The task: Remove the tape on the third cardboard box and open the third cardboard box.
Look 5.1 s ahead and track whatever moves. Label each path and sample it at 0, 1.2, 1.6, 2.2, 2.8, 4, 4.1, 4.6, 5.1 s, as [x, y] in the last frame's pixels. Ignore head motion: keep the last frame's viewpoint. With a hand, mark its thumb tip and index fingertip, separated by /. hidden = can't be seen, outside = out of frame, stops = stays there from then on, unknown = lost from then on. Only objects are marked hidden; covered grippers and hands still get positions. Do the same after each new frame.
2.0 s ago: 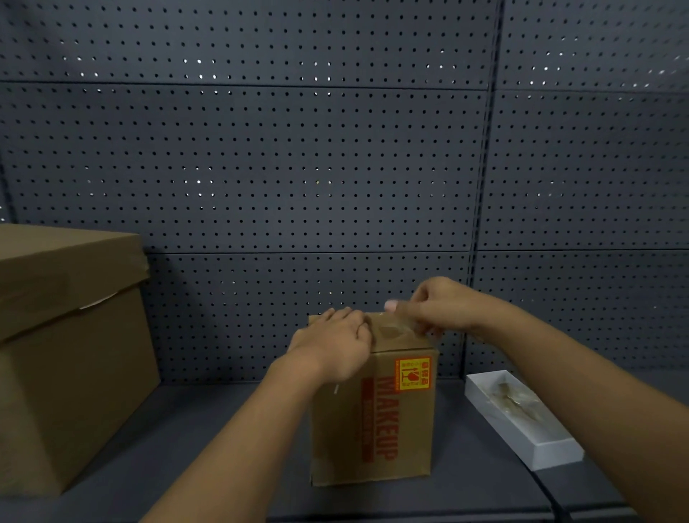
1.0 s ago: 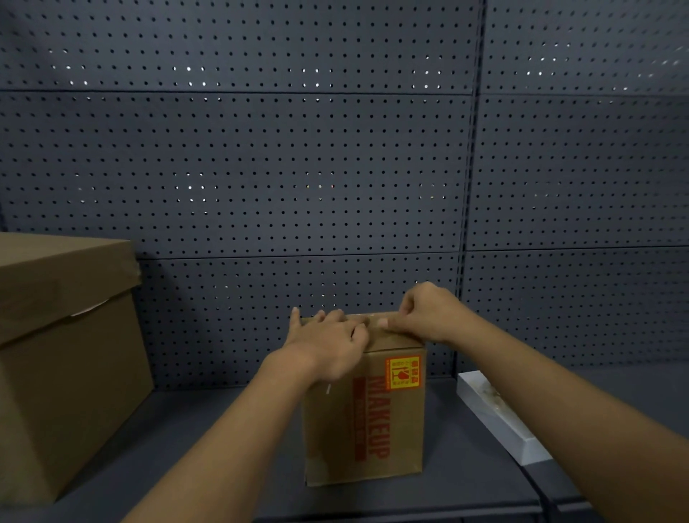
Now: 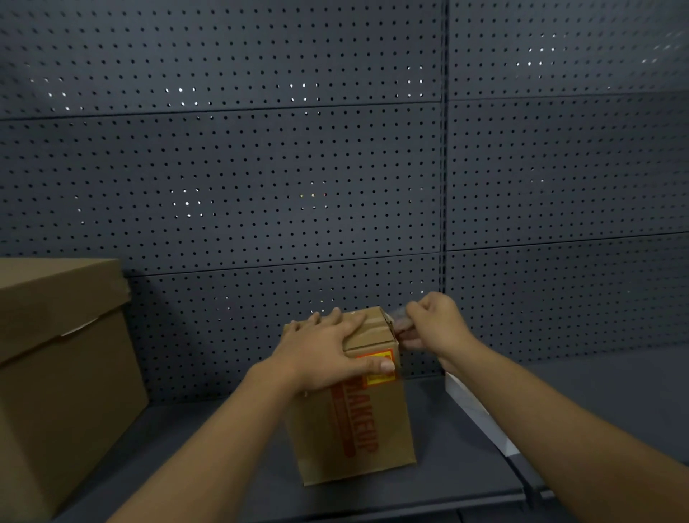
small cardboard box printed MAKEUP: [351, 401] [404, 413] [407, 414] [404, 412] [407, 412] [410, 412] [411, 412] [403, 413] [363, 408]
strip of clear packing tape: [398, 319] [359, 343] [363, 343] [384, 331] [389, 341] [448, 348] [449, 349] [449, 349] [423, 360]
left hand: [391, 363]/[366, 308] [348, 338]/[356, 339] [339, 339]/[344, 331] [360, 338]/[364, 340] [373, 338]/[373, 333] [412, 343]/[401, 326] [412, 343]/[402, 326] [405, 344]/[396, 327] [397, 341]/[391, 328]
right hand: [409, 307]/[405, 320] [357, 333]/[366, 329] [366, 330]/[361, 330] [402, 315]/[392, 303] [373, 346]/[378, 324] [464, 338]/[474, 345] [469, 341]/[481, 344] [454, 306]/[457, 341] [424, 358]/[426, 342]

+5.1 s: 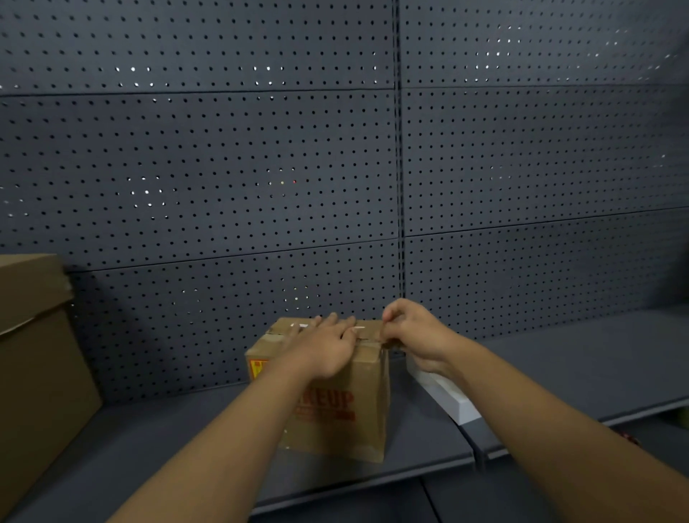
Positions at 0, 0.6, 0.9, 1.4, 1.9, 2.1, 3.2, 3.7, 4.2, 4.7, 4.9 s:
small cardboard box printed MAKEUP: [323, 390] [324, 393] [330, 372] [365, 378] [367, 378] [368, 378] [363, 383] stops
strip of clear packing tape: [380, 341] [393, 356] [381, 318] [325, 312] [342, 291] [351, 281] [351, 282] [346, 284] [349, 287] [358, 289] [362, 281]
left hand: [355, 324]/[351, 312] [387, 362]/[371, 320] [373, 322]/[355, 292] [308, 316]/[332, 335] [316, 309]/[337, 315] [313, 309]/[318, 304] [345, 282]/[350, 275] [336, 282]/[340, 278] [337, 288]/[341, 284] [349, 282]/[334, 266] [353, 303]/[336, 261]
right hand: [381, 339]/[383, 323] [397, 344]/[386, 341] [381, 304]/[371, 299] [318, 300]/[304, 311] [324, 270]/[343, 287] [347, 262]/[353, 268] [357, 273]/[344, 264] [355, 279]/[352, 265] [364, 274]/[363, 251] [364, 290]/[371, 276] [377, 282]/[375, 274]

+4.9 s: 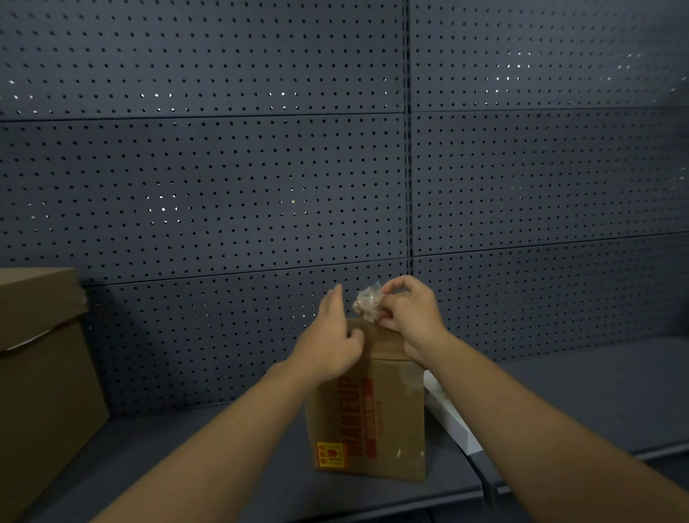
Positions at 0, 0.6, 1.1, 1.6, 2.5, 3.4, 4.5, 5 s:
strip of clear packing tape: [368, 303] [460, 329] hidden hidden [458, 391] stops
left hand: [359, 324]/[342, 281] [367, 328]/[368, 313] [367, 330]/[367, 315] [368, 331]/[368, 315] [365, 330]/[365, 318] [357, 331]/[362, 315] stops
right hand: [384, 303]/[382, 295] [469, 323]/[476, 321] [461, 391]/[454, 399] [470, 390]/[465, 395] [392, 303]/[391, 317] [378, 331]/[387, 331] [397, 318]/[406, 320] [400, 318]/[408, 317]

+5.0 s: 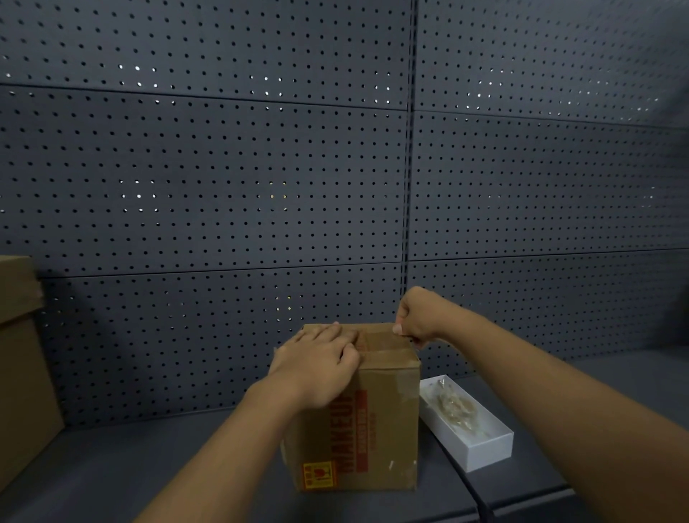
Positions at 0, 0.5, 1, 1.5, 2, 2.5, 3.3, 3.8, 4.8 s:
small cardboard box printed MAKEUP: [355, 410] [338, 416] [331, 420] stops
left hand: [354, 342]/[355, 321] [342, 333]/[342, 329] [342, 339]/[332, 347] [338, 345]/[332, 328] [339, 353]/[342, 326] [339, 354]/[342, 327] [338, 341]/[338, 326] stops
right hand: [396, 326]/[406, 326] [381, 344]/[382, 346] [373, 345]/[374, 345] [369, 344]/[364, 340] [369, 339]/[371, 337] [371, 339]/[373, 338] [358, 352]/[361, 354] [362, 354]/[374, 351] [367, 347]/[389, 358]

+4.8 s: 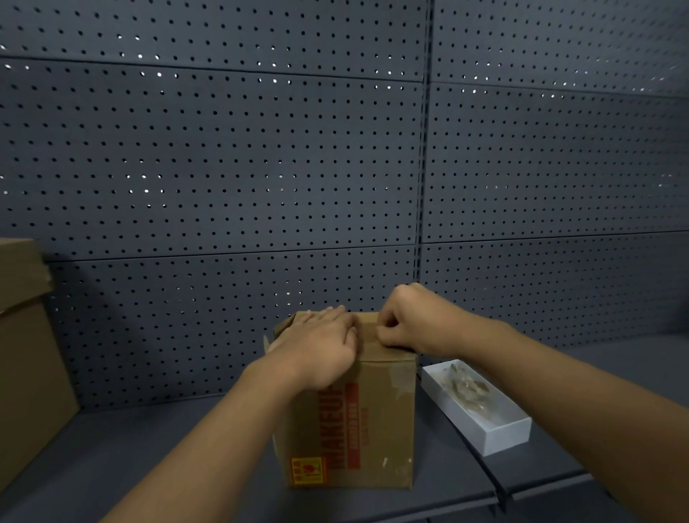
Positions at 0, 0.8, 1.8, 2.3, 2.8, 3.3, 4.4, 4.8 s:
left hand: [356, 325]/[357, 309] [355, 325]/[355, 310] [354, 325]/[348, 326] [354, 324]/[352, 320] [351, 323]/[352, 314] [352, 323]/[351, 315] [354, 324]/[354, 308] [354, 323]/[354, 308]
right hand: [383, 330]/[406, 341] [375, 334]/[378, 337] [380, 327]/[388, 332] [380, 335]/[385, 333] [370, 332]/[379, 328] [375, 334]/[383, 336] [371, 332]/[384, 333] [377, 321]/[387, 326]

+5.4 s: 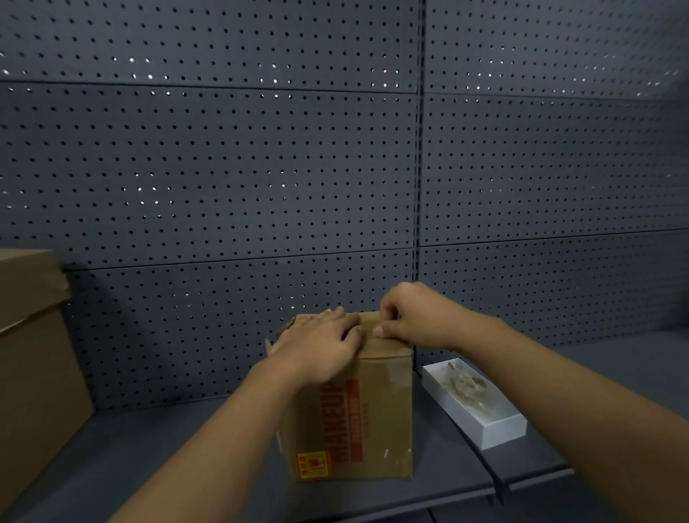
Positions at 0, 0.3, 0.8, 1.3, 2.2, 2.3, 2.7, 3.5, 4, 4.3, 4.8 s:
small cardboard box printed MAKEUP: [347, 398] [347, 398] [347, 397] [348, 398] [348, 398] [347, 397] [347, 398] [350, 383] [367, 402] [366, 409] [371, 413]
strip of clear packing tape: [378, 332] [386, 329] [405, 322] [371, 327] [394, 326] [404, 322] [406, 320] [399, 306] [332, 307] [312, 340] [336, 336]
left hand: [364, 324]/[362, 310] [364, 325]/[362, 309] [365, 325]/[364, 308] [368, 325]/[363, 309] [360, 324]/[362, 309] [360, 324]/[361, 309] [362, 325]/[362, 310] [362, 313]/[346, 291] [323, 317]/[329, 311] unknown
right hand: [372, 330]/[390, 332] [390, 319]/[401, 324] [400, 296]/[409, 323] [359, 320]/[397, 332] [397, 304]/[403, 316] [413, 304]/[419, 319] [391, 281]/[419, 310] [403, 281]/[412, 295] [327, 302]/[340, 312] [316, 328]/[323, 333] [342, 309]/[337, 322]

